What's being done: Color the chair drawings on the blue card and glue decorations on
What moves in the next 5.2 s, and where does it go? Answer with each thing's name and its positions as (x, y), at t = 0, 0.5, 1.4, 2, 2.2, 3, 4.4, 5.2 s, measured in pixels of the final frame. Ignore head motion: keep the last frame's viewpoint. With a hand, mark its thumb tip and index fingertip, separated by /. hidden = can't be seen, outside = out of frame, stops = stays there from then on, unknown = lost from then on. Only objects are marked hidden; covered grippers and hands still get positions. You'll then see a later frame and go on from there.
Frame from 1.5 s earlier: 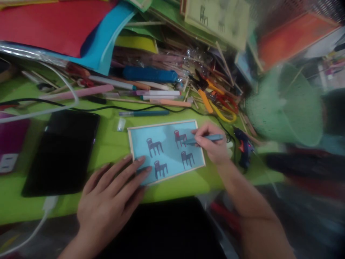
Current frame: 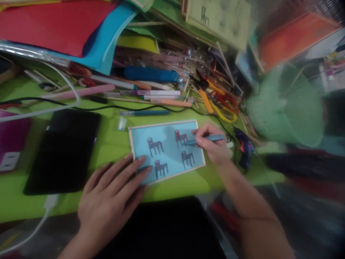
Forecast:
blue coloring pen: (204, 140) (205, 140) (204, 141) (202, 138) (200, 138) (199, 135) (201, 134) (201, 135)
right hand: (195, 138)/(199, 143) (195, 137)/(199, 142) (196, 139)/(199, 143) (194, 136)/(196, 137) (191, 136)/(195, 138) (191, 133)/(194, 134) (194, 132)/(197, 135) (194, 133)/(198, 136)

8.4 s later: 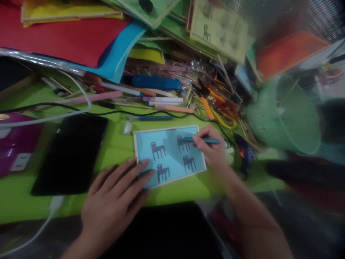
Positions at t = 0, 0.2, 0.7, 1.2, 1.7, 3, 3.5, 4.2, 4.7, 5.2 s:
blue coloring pen: (201, 140) (201, 142) (202, 142) (208, 142) (208, 144) (207, 143) (208, 146) (208, 145) (210, 140) (209, 140)
right hand: (194, 137)/(198, 141) (194, 137)/(198, 143) (195, 138)/(199, 142) (202, 138)/(205, 142) (201, 139)/(204, 146) (201, 139)/(204, 144) (201, 141)/(204, 147) (202, 141)/(204, 146) (205, 135)/(208, 141) (203, 134)/(206, 141)

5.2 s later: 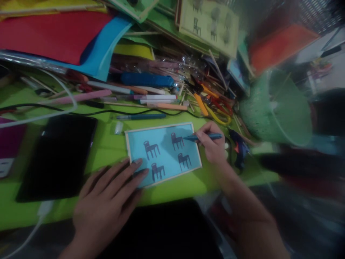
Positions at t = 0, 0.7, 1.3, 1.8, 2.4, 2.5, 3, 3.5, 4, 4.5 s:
right hand: (197, 131)/(200, 138) (197, 132)/(200, 138) (198, 133)/(201, 139) (197, 135)/(201, 142) (197, 135)/(201, 142) (197, 135)/(201, 142) (199, 131)/(201, 136) (195, 131)/(198, 137) (191, 134)/(194, 138) (190, 134)/(194, 139)

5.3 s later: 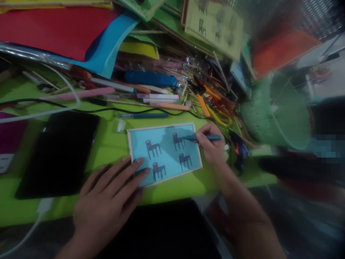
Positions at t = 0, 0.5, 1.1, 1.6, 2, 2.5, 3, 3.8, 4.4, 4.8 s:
right hand: (196, 132)/(199, 138) (198, 132)/(201, 138) (197, 133)/(200, 139) (196, 133)/(199, 138) (191, 135)/(194, 135) (191, 134)/(194, 136) (192, 134)/(195, 137) (189, 136)/(193, 138) stops

